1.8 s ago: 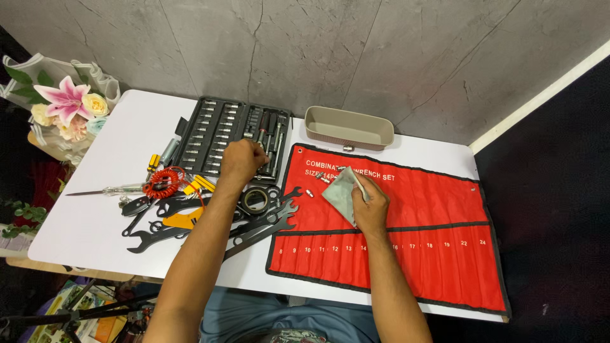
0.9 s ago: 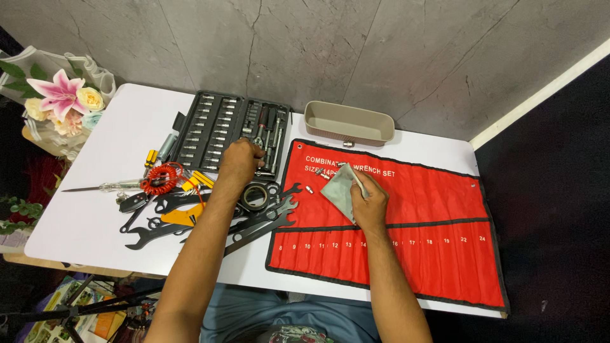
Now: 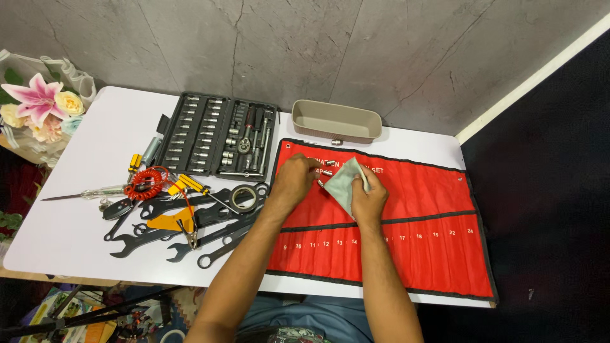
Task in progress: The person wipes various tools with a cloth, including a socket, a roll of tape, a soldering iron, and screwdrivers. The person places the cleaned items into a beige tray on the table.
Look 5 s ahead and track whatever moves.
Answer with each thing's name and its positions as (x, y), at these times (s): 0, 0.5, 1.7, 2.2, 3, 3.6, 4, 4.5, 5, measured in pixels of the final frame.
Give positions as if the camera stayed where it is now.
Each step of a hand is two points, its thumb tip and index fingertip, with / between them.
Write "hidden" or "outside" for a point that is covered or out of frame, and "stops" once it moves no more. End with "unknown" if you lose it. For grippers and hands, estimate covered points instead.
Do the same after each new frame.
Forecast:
grey-green cloth: (343, 185) (357, 182) (338, 185) (336, 186) (340, 183) (332, 188) (340, 191) (335, 186) (332, 186)
small chrome socket: (330, 163) (329, 163) (338, 163) (338, 163) (341, 163) (333, 158) (345, 163) (332, 156) (261, 126)
left hand: (317, 175)/(318, 165) (322, 167)/(321, 163) (337, 168)/(339, 158) (336, 167)/(339, 156) (338, 167)/(331, 144) (335, 165)/(332, 150) (344, 174)/(346, 157) (329, 160)/(332, 146) (258, 133)/(257, 125)
right hand: (357, 176)/(359, 165) (374, 175)/(374, 164) (351, 181)/(345, 161) (350, 181)/(345, 162) (355, 177)/(350, 157) (346, 180)/(342, 164) (353, 177)/(352, 159) (350, 179)/(346, 164) (348, 178)/(344, 164)

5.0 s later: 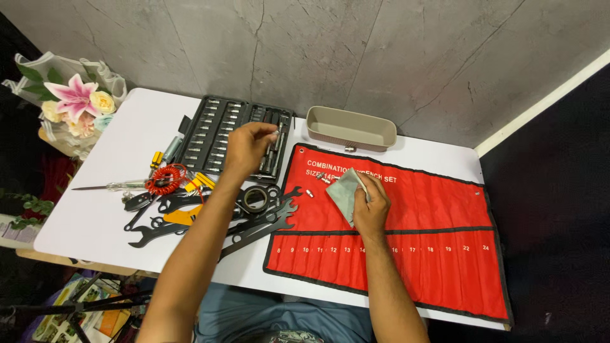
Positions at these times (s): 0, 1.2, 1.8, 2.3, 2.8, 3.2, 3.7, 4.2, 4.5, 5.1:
grey-green cloth: (344, 193) (344, 192) (361, 189) (367, 190) (354, 194) (351, 193) (350, 195) (345, 197) (344, 190) (342, 196)
small chrome socket: hidden hidden (339, 178) (349, 173) (365, 168) (344, 167) (351, 172) (348, 169) (335, 159) (345, 167)
left hand: (274, 137)/(274, 129) (250, 122)/(256, 119) (320, 163)/(322, 159) (348, 178)/(350, 173) (363, 171)/(364, 164) (343, 166)/(344, 158) (351, 175)/(350, 165) (348, 177)/(348, 163) (339, 165)/(333, 160) (344, 172)/(344, 160)
right hand: (361, 186)/(358, 173) (360, 185)/(356, 172) (380, 183)/(379, 172) (386, 184)/(388, 173) (369, 185)/(377, 164) (369, 188)/(361, 172) (365, 186)/(365, 167) (359, 186)/(357, 170) (362, 185)/(361, 170) (357, 186)/(356, 172)

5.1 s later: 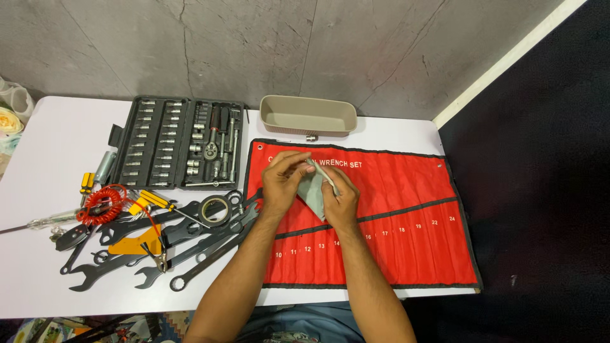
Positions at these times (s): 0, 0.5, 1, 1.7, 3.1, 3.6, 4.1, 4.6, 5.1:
grey-green cloth: (312, 191) (317, 189) (320, 188) (316, 189) (316, 191) (315, 188) (330, 183) stops
small chrome socket: (310, 162) (318, 163) (319, 161) (192, 121) (201, 118) stops
large chrome socket: (311, 138) (311, 138) (311, 138) (311, 138) (311, 138) (311, 138) (311, 138) (311, 139) (325, 158)
left hand: (310, 167)/(307, 154) (315, 170)/(312, 161) (313, 169)/(311, 159) (191, 120)/(187, 117) (201, 118)/(196, 116) (204, 113)/(199, 108) (284, 149)/(285, 145) (317, 140)/(304, 143) (325, 164)/(317, 152)
right hand: (325, 179)/(321, 165) (331, 177)/(330, 161) (337, 177)/(333, 159) (333, 180)/(331, 164) (332, 181)/(330, 165) (332, 179)/(330, 163) (347, 172)/(347, 160) (351, 171)/(353, 161) (346, 176)/(346, 158)

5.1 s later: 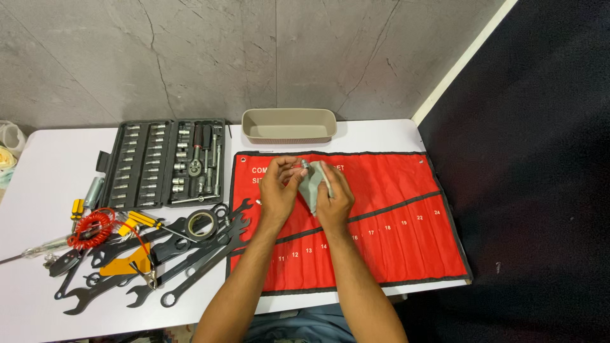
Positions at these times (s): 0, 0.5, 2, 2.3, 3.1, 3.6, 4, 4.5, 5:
grey-green cloth: (312, 187) (297, 200) (304, 192) (298, 197) (300, 202) (297, 202) (293, 196) stops
large chrome socket: (304, 165) (298, 171) (297, 171) (296, 170) (297, 173) (287, 168) (225, 154) (173, 176) (173, 180)
left hand: (304, 171)/(296, 160) (298, 181)/(293, 165) (298, 179)/(284, 166) (296, 178)/(294, 168) (296, 181)/(296, 173) (289, 175)/(286, 171) (230, 160)/(222, 147) (173, 176)/(172, 167) (176, 181)/(175, 174)
right hand: (326, 180)/(323, 163) (308, 183)/(308, 166) (315, 184)/(309, 163) (309, 184)/(308, 167) stops

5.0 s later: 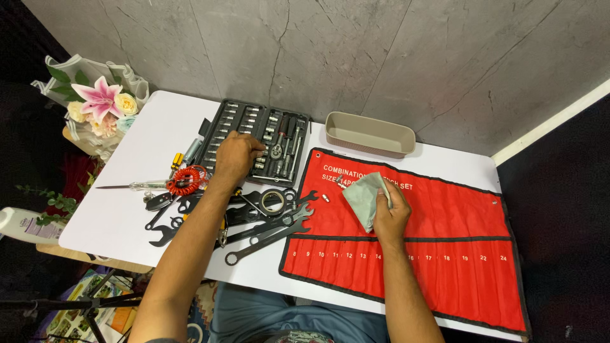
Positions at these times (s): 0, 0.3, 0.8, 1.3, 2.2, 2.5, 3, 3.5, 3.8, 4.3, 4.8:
grey-green cloth: (363, 198) (364, 198) (368, 197) (379, 197) (363, 199) (373, 194) (365, 198) (370, 195) (371, 194) (361, 202) (361, 206)
small chrome socket: (342, 186) (342, 186) (342, 186) (344, 186) (364, 175) (366, 173) (373, 172) (370, 172) (373, 171) (371, 174) (376, 175)
left hand: (262, 154)/(263, 148) (262, 154)/(263, 148) (297, 165)/(299, 158) (343, 186)/(342, 183) (362, 178)/(362, 165) (364, 178)/(362, 169) (365, 180)/(367, 169) (366, 179)/(362, 159) (366, 179)/(356, 158) (366, 183)/(367, 166) (369, 180)/(371, 171)
right hand: (381, 191)/(382, 178) (381, 192)/(382, 178) (385, 189)/(386, 178) (398, 190)/(399, 180) (377, 194)/(375, 176) (388, 190)/(390, 175) (379, 194)/(378, 173) (384, 192)/(383, 173) (383, 193)/(382, 170) (375, 193)/(376, 174) (376, 191)/(377, 178)

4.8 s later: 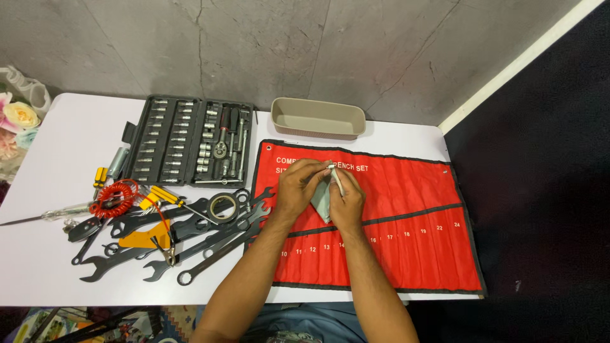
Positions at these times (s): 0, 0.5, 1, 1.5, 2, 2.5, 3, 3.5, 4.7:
grey-green cloth: (322, 198) (321, 189) (319, 191) (319, 190) (321, 189) (330, 185) (323, 192) (320, 191) (315, 193)
small chrome socket: (331, 166) (283, 141) (207, 128) (207, 140) stops
small chrome socket: (282, 194) (282, 194) (282, 194) (282, 194) (282, 194) (302, 181) (322, 168) (321, 164) (256, 141)
left hand: (325, 171)/(325, 161) (282, 147)/(278, 140) (205, 131)/(202, 126) (207, 145)/(204, 140) (243, 154)/(242, 147) (296, 191)/(295, 187) (319, 171)/(322, 163) (318, 172)/(318, 161) (259, 146)/(255, 134)

